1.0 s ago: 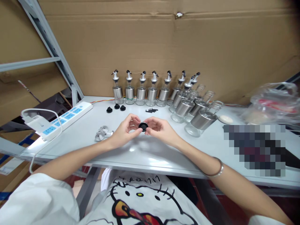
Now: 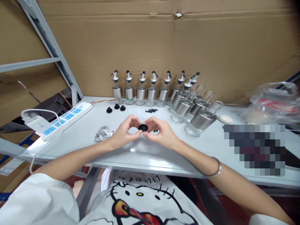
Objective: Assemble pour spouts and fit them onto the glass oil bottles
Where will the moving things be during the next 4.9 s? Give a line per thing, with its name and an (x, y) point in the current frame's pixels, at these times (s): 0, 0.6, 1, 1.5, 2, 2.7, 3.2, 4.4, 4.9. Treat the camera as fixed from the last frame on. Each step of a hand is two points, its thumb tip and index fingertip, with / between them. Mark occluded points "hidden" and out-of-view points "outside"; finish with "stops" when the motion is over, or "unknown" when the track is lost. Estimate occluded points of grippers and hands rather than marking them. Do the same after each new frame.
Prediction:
black ribbed stopper: (143, 128) (143, 127) (140, 127) (143, 132) (144, 132) (145, 132) (145, 133) (143, 135) (143, 136)
black spout lever: hidden hidden hidden (149, 111) (158, 123) (148, 118) (148, 117) (145, 121) (143, 122)
left hand: (141, 131)/(138, 125) (143, 130)/(145, 122) (140, 130)/(145, 124) (142, 135)/(148, 130) (144, 134)/(149, 128) (143, 135)/(150, 129) (144, 135)/(150, 129) (143, 138)/(149, 129) (143, 138)/(149, 129)
right hand: (143, 133)/(145, 127) (145, 130)/(148, 127) (148, 125)/(149, 124) (149, 120)/(150, 117) (162, 122)/(159, 122) (152, 119)/(152, 121) (151, 118)/(151, 122) (144, 135)/(148, 132) (143, 135)/(147, 133)

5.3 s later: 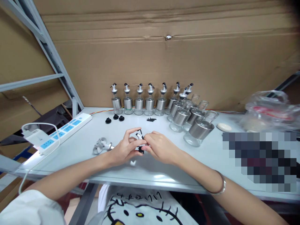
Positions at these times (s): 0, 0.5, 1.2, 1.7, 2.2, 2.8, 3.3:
silver pour spout: (140, 138) (139, 136) (141, 139) (144, 139) (181, 103) (176, 106) (175, 109)
black spout lever: (141, 133) (140, 132) (142, 132) (144, 133) (184, 101) (179, 106) (180, 104)
steel-sleeved glass oil bottle: (180, 117) (180, 117) (180, 117) (180, 117) (180, 117) (175, 120) (166, 117)
left hand: (141, 153)/(148, 142) (140, 149)/(145, 140) (140, 149)/(144, 137) (137, 145)/(146, 145) (138, 143)/(145, 136) (138, 145)/(147, 138) (143, 151)/(143, 130)
right hand: (141, 146)/(144, 146) (139, 143)/(144, 144) (142, 142)/(138, 141) (141, 146)/(141, 144) (174, 105)/(175, 103) (171, 106)/(173, 109) (169, 110)/(166, 106)

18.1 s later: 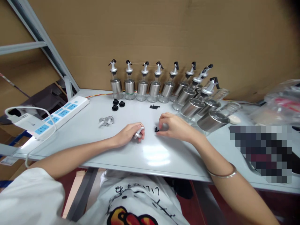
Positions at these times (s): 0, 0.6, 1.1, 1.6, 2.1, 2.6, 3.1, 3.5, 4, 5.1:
small black nozzle tip: (157, 130) (157, 127) (149, 127) (149, 130) (148, 131) (148, 129) (148, 130) (148, 130) (148, 131) (152, 131)
left hand: (144, 125)/(142, 134) (144, 126)/(143, 135) (145, 127)/(145, 137) (145, 128)/(145, 137) (146, 128)/(145, 139) (146, 127)/(146, 137) (146, 127)/(145, 136) (146, 127)/(145, 137) (146, 128)/(146, 137) (145, 137)/(145, 137)
right hand: (157, 133)/(161, 131) (160, 129)/(158, 129) (149, 129)/(145, 128) (148, 131)/(147, 131) (147, 132)/(149, 136) (150, 129)/(149, 133) (149, 130)/(147, 133) (148, 132)/(146, 134) (149, 131)/(148, 138) (150, 132)/(147, 134)

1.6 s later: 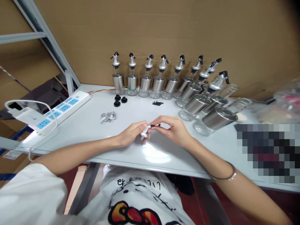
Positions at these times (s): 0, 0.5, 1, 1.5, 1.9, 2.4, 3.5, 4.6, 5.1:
silver pour spout: (145, 132) (145, 132) (145, 130) (145, 131) (145, 131) (146, 132) (148, 129) (151, 126) (153, 120)
small black nozzle tip: (153, 126) (152, 126) (152, 125) (151, 125) (151, 125) (152, 127) (156, 126) (159, 125) (161, 119)
left hand: (149, 123)/(149, 133) (150, 124)/(149, 135) (150, 123)/(149, 133) (150, 122)/(149, 132) (149, 123)/(148, 133) (150, 123)/(150, 133) (150, 132)/(149, 133) (140, 113)/(136, 119) (117, 102)/(119, 101)
right hand: (152, 127)/(151, 127) (151, 127)/(153, 132) (154, 124)/(152, 129) (152, 126)/(150, 129) (152, 128)/(150, 130) (153, 127)/(152, 134) (154, 127)/(151, 130) (157, 126)/(153, 127) (158, 120)/(153, 120)

